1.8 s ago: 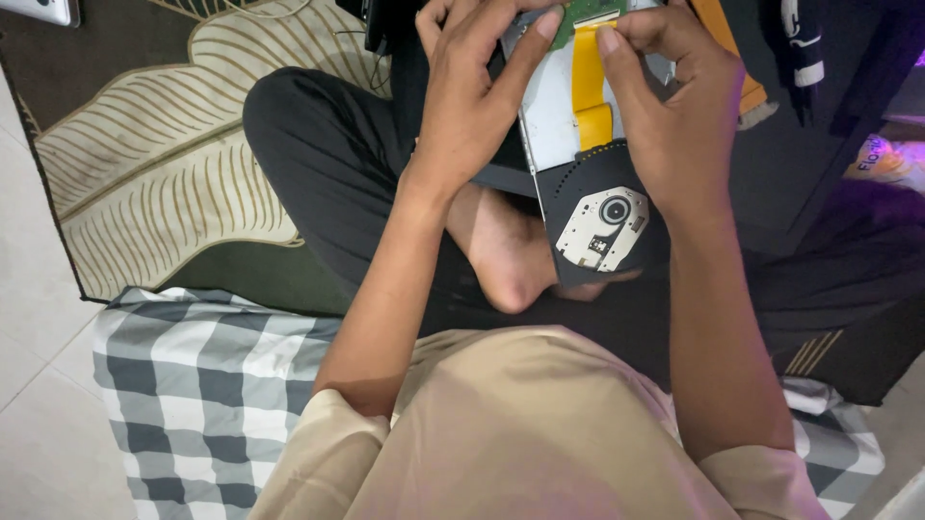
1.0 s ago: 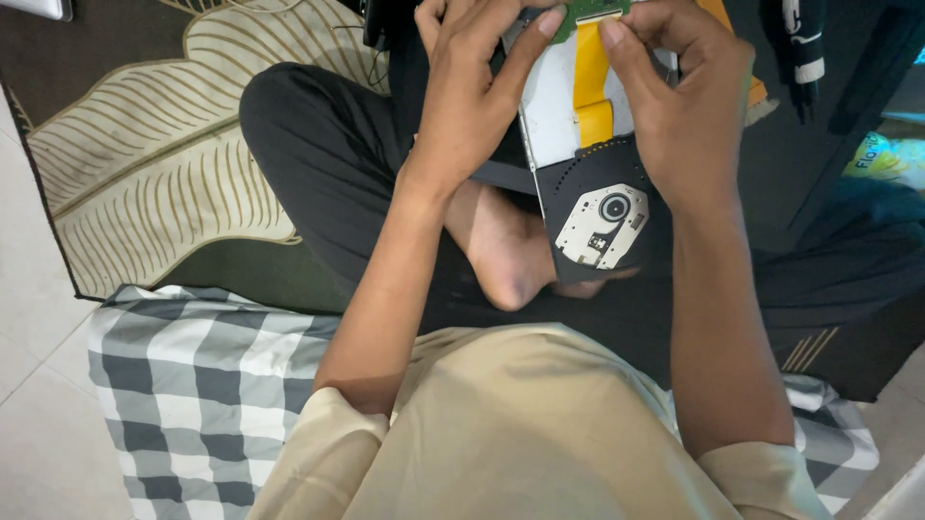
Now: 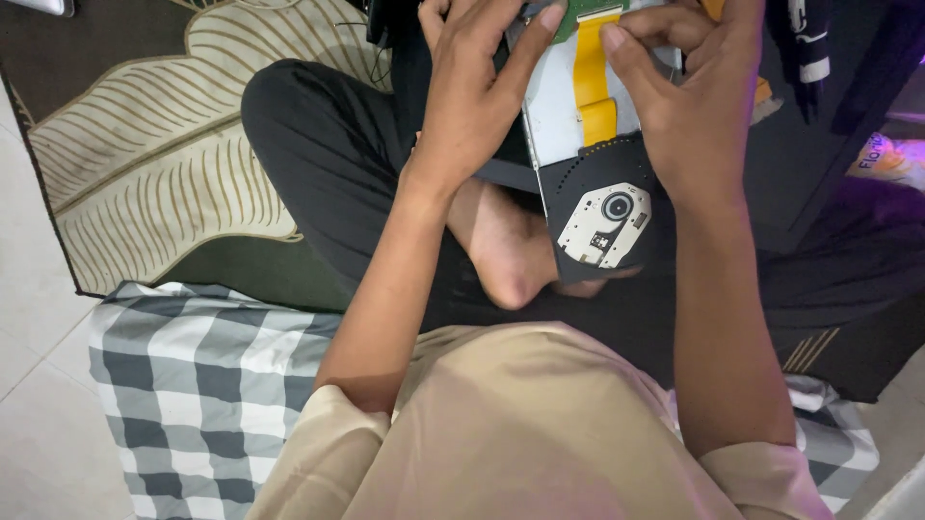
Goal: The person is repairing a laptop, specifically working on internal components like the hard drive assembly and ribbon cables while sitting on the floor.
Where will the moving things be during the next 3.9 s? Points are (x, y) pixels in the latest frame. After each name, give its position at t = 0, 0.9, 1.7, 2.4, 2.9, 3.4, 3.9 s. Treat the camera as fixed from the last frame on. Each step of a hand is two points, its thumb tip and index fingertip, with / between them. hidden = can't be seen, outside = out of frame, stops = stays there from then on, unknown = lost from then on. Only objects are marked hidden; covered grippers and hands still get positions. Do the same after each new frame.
small green circuit board: (585, 10) (584, 10) (572, 17) stops
left hand: (558, 24)/outside (560, 27)/outside (582, 39)/(564, 4) stops
right hand: (608, 41)/outside (606, 36)/outside (611, 38)/outside (607, 40)/outside (603, 44)/(612, 38) stops

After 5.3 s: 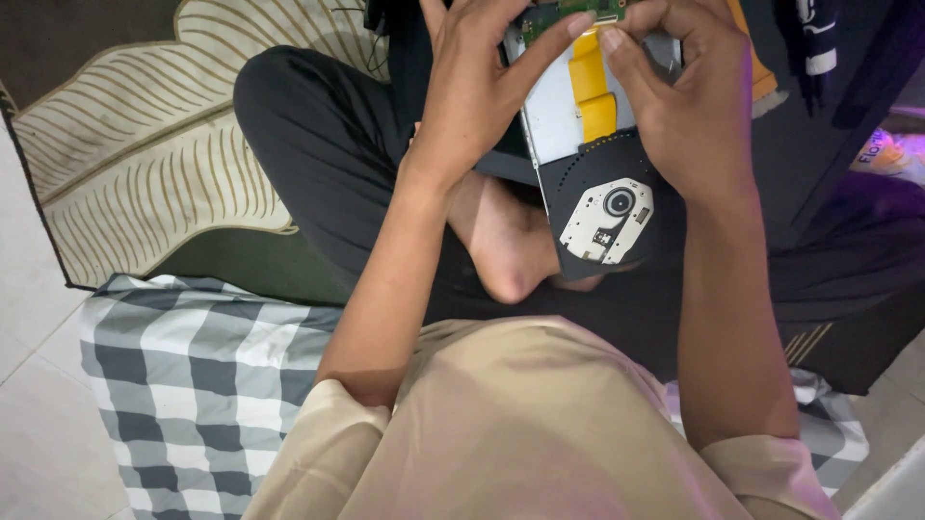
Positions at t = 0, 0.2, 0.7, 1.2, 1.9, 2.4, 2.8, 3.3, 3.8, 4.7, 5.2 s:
small green circuit board: (571, 12) (570, 11) (578, 10) (593, 11) stops

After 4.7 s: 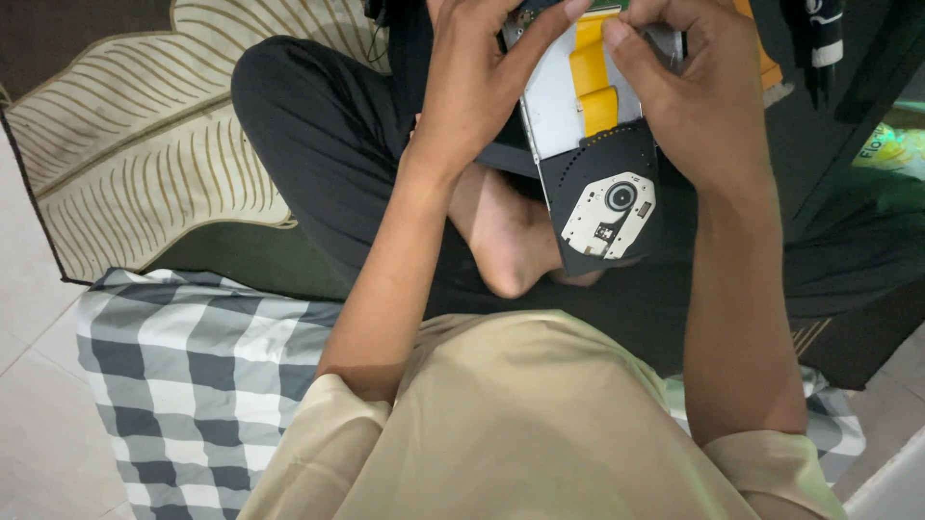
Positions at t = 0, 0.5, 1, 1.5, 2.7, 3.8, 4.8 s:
small green circuit board: (598, 4) (598, 5) (596, 4) (575, 6) (557, 5) (544, 10) (555, 6)
left hand: (570, 18)/outside (573, 19)/(573, 1) (579, 19)/outside (586, 30)/outside (575, 13)/outside (573, 14)/outside (581, 18)/outside

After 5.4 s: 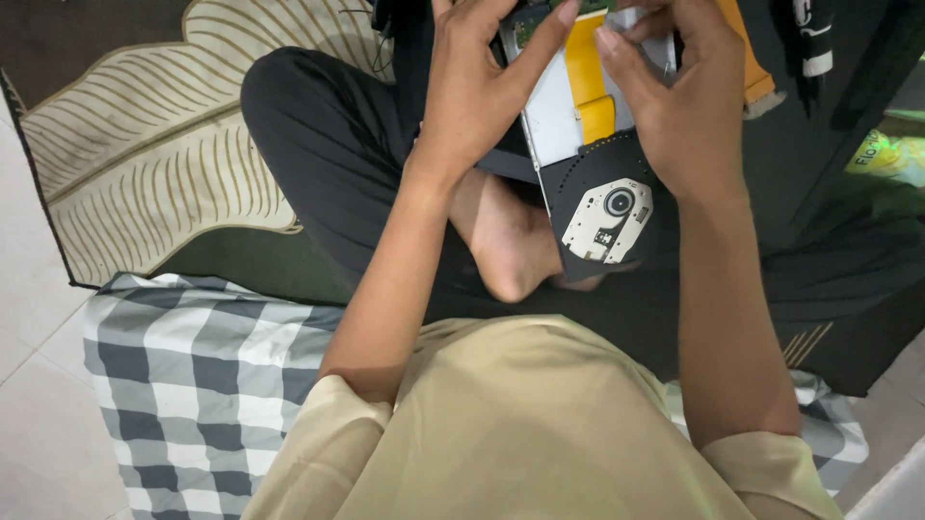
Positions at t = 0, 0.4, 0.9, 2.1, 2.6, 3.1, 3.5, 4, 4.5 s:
small green circuit board: (556, 12) (577, 8) (573, 14) hidden (572, 0) (573, 1) (572, 5) (573, 4) outside
left hand: (569, 20)/outside (565, 22)/outside (566, 21)/(568, 2) (552, 19)/outside (579, 34)/(578, 17) (574, 30)/(576, 15) (577, 31)/(570, 10) (581, 34)/(577, 13) (566, 17)/outside
right hand: (602, 43)/(617, 7) (594, 40)/(599, 18) (598, 29)/(597, 31) (594, 30)/(605, 25) (602, 31)/(600, 25) (602, 26)/(600, 16) (594, 24)/(604, 15) (602, 28)/(607, 23) (626, 32)/(625, 18)

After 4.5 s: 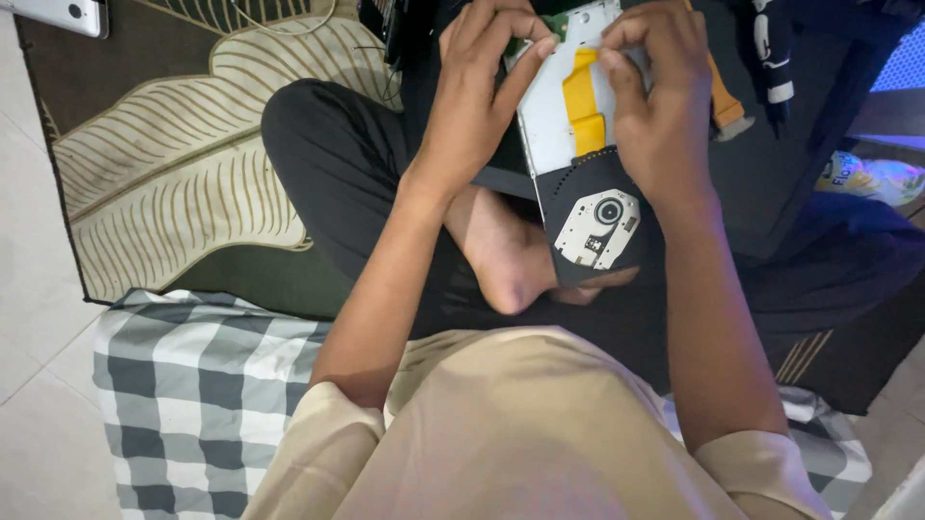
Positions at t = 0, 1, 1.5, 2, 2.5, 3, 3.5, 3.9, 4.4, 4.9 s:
small green circuit board: (548, 29) (556, 8) (580, 10) (576, 8) (568, 25) (570, 32) (568, 33) (567, 36) hidden hidden
left hand: (555, 52)/(546, 37) (544, 35)/outside (561, 40)/(568, 11) (559, 33)/(556, 18) (555, 37)/(569, 13) (553, 42)/(548, 25) (552, 41)/(547, 21) (557, 45)/(543, 26) (553, 51)/(543, 24) (551, 52)/(541, 26)
right hand: (609, 64)/(606, 52) (583, 60)/(589, 41) (581, 59)/(588, 39) (582, 59)/(587, 31) (580, 55)/(586, 39) (584, 52)/(596, 46) (581, 51)/(592, 46) (583, 53)/(593, 48) (591, 56)/(598, 38) (590, 58)/(603, 47)

